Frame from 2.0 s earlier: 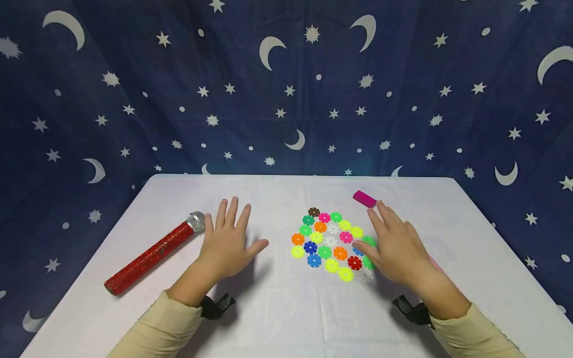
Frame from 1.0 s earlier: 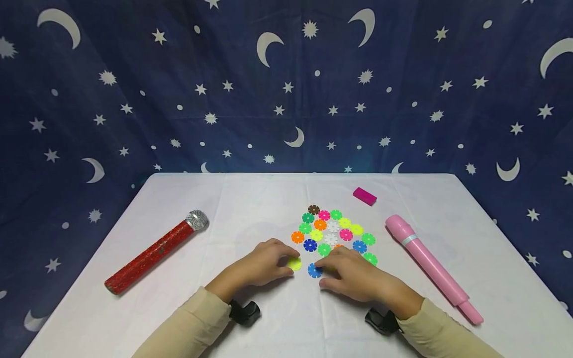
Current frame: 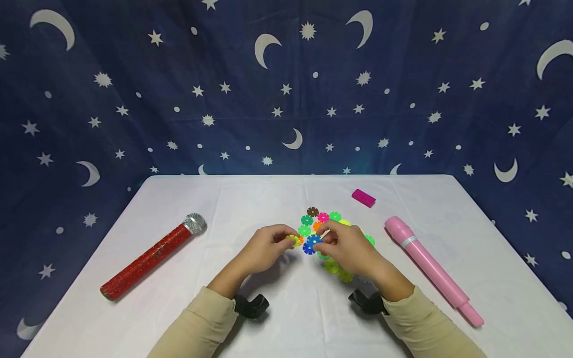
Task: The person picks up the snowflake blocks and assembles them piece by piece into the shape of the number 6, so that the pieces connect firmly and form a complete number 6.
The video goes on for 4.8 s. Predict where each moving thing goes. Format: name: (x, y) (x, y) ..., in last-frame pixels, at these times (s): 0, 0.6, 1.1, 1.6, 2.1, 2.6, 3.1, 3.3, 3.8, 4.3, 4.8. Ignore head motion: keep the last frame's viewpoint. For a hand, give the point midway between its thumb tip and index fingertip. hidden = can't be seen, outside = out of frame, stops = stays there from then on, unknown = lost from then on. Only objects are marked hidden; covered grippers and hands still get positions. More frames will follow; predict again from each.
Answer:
yellow snowflake block: (295, 240) (294, 229) (298, 236) (297, 233) (292, 232) (293, 236) (290, 237) (290, 238) (285, 232) stops
light blue snowflake block: (313, 241) (312, 228) (311, 232) (309, 232) (303, 232) (304, 236) (297, 239) (297, 239) (295, 232) stops
green snowflake block: (322, 255) (322, 255) (322, 255) (322, 255) (322, 255) (322, 255) (322, 249) (324, 247) (320, 228) (314, 228) (313, 229)
right hand: (317, 246) (315, 229) (314, 237) (312, 237) (324, 246) (324, 250) (323, 249) (325, 249) (319, 229) (315, 229) (314, 232)

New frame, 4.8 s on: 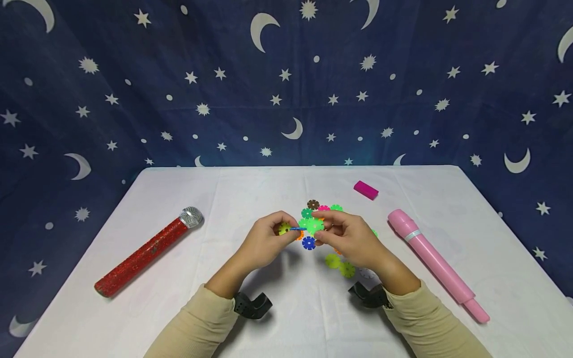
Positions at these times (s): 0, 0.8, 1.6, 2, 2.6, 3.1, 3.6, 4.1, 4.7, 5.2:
green snowflake block: (313, 226) (311, 225) (306, 227) (308, 230) (307, 231) (307, 230) (304, 227) stops
white snowflake block: hidden hidden (330, 235) (330, 235) (330, 234) (330, 234) (324, 225) (320, 224) (318, 223) (315, 226)
right hand: (314, 228) (314, 227) (332, 236) (332, 233) (333, 234) (332, 233) (327, 229) (323, 227) (321, 227) (319, 228)

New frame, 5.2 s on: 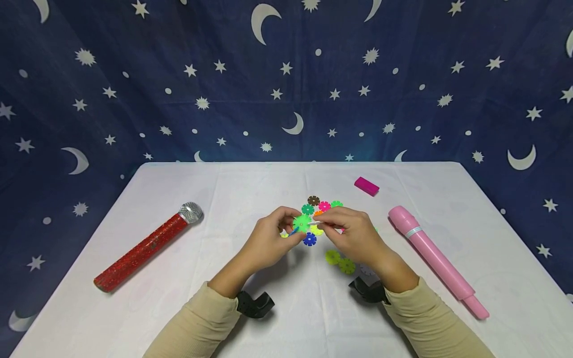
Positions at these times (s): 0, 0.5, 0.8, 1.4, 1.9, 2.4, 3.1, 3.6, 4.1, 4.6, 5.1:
yellow snowflake block: (285, 235) (282, 233) (282, 232) (281, 231) (281, 250) (277, 251) (280, 251) (282, 250) (283, 255) (288, 259) (287, 263)
light blue snowflake block: (294, 232) (291, 230) (291, 230) (290, 229) (286, 231) hidden hidden hidden hidden hidden (286, 255)
green snowflake block: (303, 223) (302, 223) (302, 223) (301, 223) (290, 224) (282, 223) (286, 227) (288, 228) (290, 229) (292, 231) (287, 233)
white snowflake block: (316, 223) (314, 223) (312, 224) (310, 223) (303, 220) (294, 220) (297, 225) (298, 226) (302, 229) (304, 229) (297, 230)
dark blue snowflake block: (310, 239) (310, 239) (310, 239) (310, 239) (310, 239) (310, 242) (321, 249) (318, 222) (316, 223) (315, 223) (306, 223)
right hand: (319, 225) (318, 226) (317, 226) (315, 227) (317, 227) (312, 250) (317, 248) (319, 222) (315, 225) (314, 226) (331, 221)

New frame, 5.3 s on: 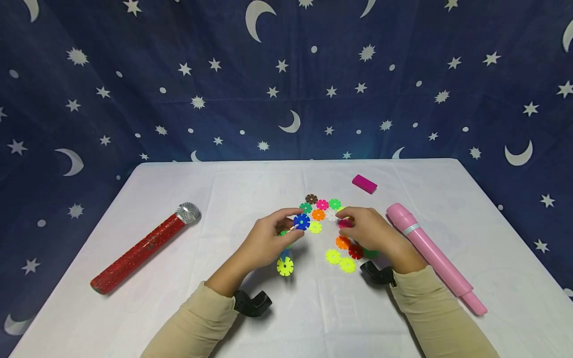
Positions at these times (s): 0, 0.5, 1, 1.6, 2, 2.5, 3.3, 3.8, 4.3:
yellow snowflake block: (285, 266) (284, 268) (285, 269) (284, 272) (283, 273) (295, 274) (292, 279) stops
light blue snowflake block: (286, 255) (284, 256) (284, 257) (284, 259) (282, 262) (290, 261) (285, 266) stops
green snowflake block: (284, 234) (284, 236) (284, 236) (287, 251) (286, 253) (288, 251) (284, 256) stops
dark blue snowflake block: (302, 222) (302, 225) (301, 224) (299, 226) (299, 227) (293, 225) (288, 228) stops
pink snowflake block: (344, 224) (342, 227) (327, 218) (311, 224) (309, 225) (303, 219) (298, 222) (302, 226) (302, 228)
orange snowflake block: (343, 243) (343, 243) (343, 243) (343, 243) (343, 243) (343, 243) (340, 238) (321, 220) (316, 225)
left hand: (306, 223) (306, 226) (305, 226) (304, 228) (304, 229) (301, 226) (300, 230) (306, 232) (307, 235)
right hand: (340, 225) (342, 226) (333, 221) (318, 228) (316, 229) (333, 229) (339, 236) (326, 221) (321, 226)

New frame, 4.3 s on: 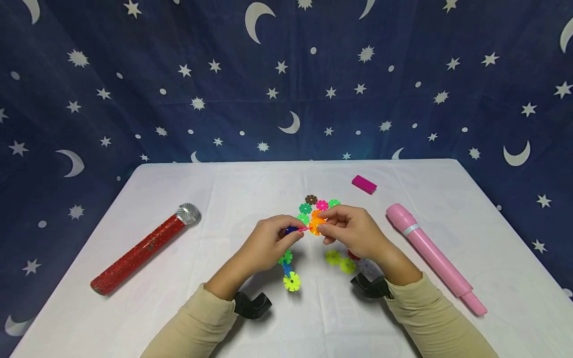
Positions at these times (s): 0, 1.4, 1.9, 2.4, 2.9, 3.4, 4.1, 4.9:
yellow snowflake block: (292, 281) (292, 278) (290, 284) (297, 290) (295, 291) (297, 294) (308, 293) (304, 295)
light blue snowflake block: (286, 270) (285, 267) (284, 273) (289, 278) (288, 280) (289, 282) (298, 283) (294, 284)
green snowflake block: (286, 258) (280, 256) (278, 262) (282, 266) (281, 267) (283, 270) stops
dark blue snowflake block: (290, 230) (279, 227) (280, 231) (282, 234) (282, 234) (285, 236) (288, 248) (287, 250)
pink snowflake block: (302, 229) (290, 221) (292, 227) (293, 229) (294, 229) (295, 232) stops
orange snowflake block: (316, 226) (300, 216) (302, 221) (303, 223) (303, 224) (305, 227) (300, 226) (298, 227)
yellow snowflake block: (333, 258) (332, 252) (325, 233) (320, 223) (317, 225) (316, 227) (313, 224) (311, 226)
left hand: (307, 235) (297, 215) (303, 221) (304, 225) (305, 226) stops
right hand: (320, 227) (330, 249) (330, 236) (324, 227) (322, 230) (321, 232) (331, 222) (360, 251)

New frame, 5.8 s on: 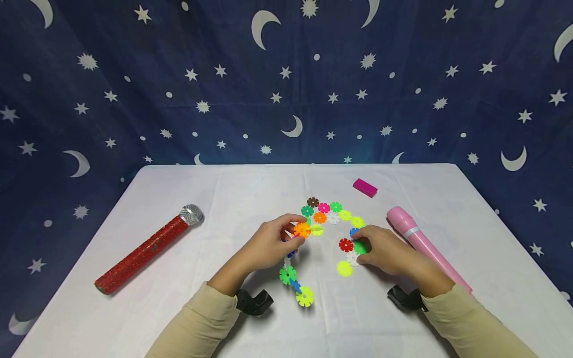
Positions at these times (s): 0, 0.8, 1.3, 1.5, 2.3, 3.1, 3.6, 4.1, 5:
yellow snowflake block: (305, 296) (304, 295) (303, 295) (302, 294) (303, 292) (305, 286) (310, 284) (315, 288) (313, 295)
dark blue snowflake block: (290, 253) (288, 252) (288, 252) (286, 251) (287, 251) (286, 245) (283, 238) (282, 257) (280, 262)
orange snowflake block: (303, 230) (300, 229) (300, 229) (298, 227) (299, 227) (296, 223) (296, 225) (285, 232) (284, 234)
yellow snowflake block: (315, 229) (313, 228) (313, 228) (312, 226) (311, 226) (309, 221) (307, 224) (295, 230) (294, 231)
yellow snowflake block: (345, 268) (342, 269) (334, 253) (333, 253) (325, 223) (322, 221) (320, 224) (307, 224) (304, 226)
red snowflake block: (346, 245) (333, 237) (329, 228) stops
green snowflake block: (360, 248) (349, 242) (345, 241) (345, 241) (347, 242) hidden hidden hidden (345, 236)
white snowflake block: (353, 258) (340, 251) (337, 239) hidden hidden hidden hidden hidden (336, 239)
light blue snowflake block: (355, 233) (345, 225) (344, 224) (344, 224) hidden hidden hidden hidden hidden
right hand: (356, 252) (343, 257) (334, 248) (332, 253) (327, 226) (325, 222) (322, 225) (324, 230) (338, 238)

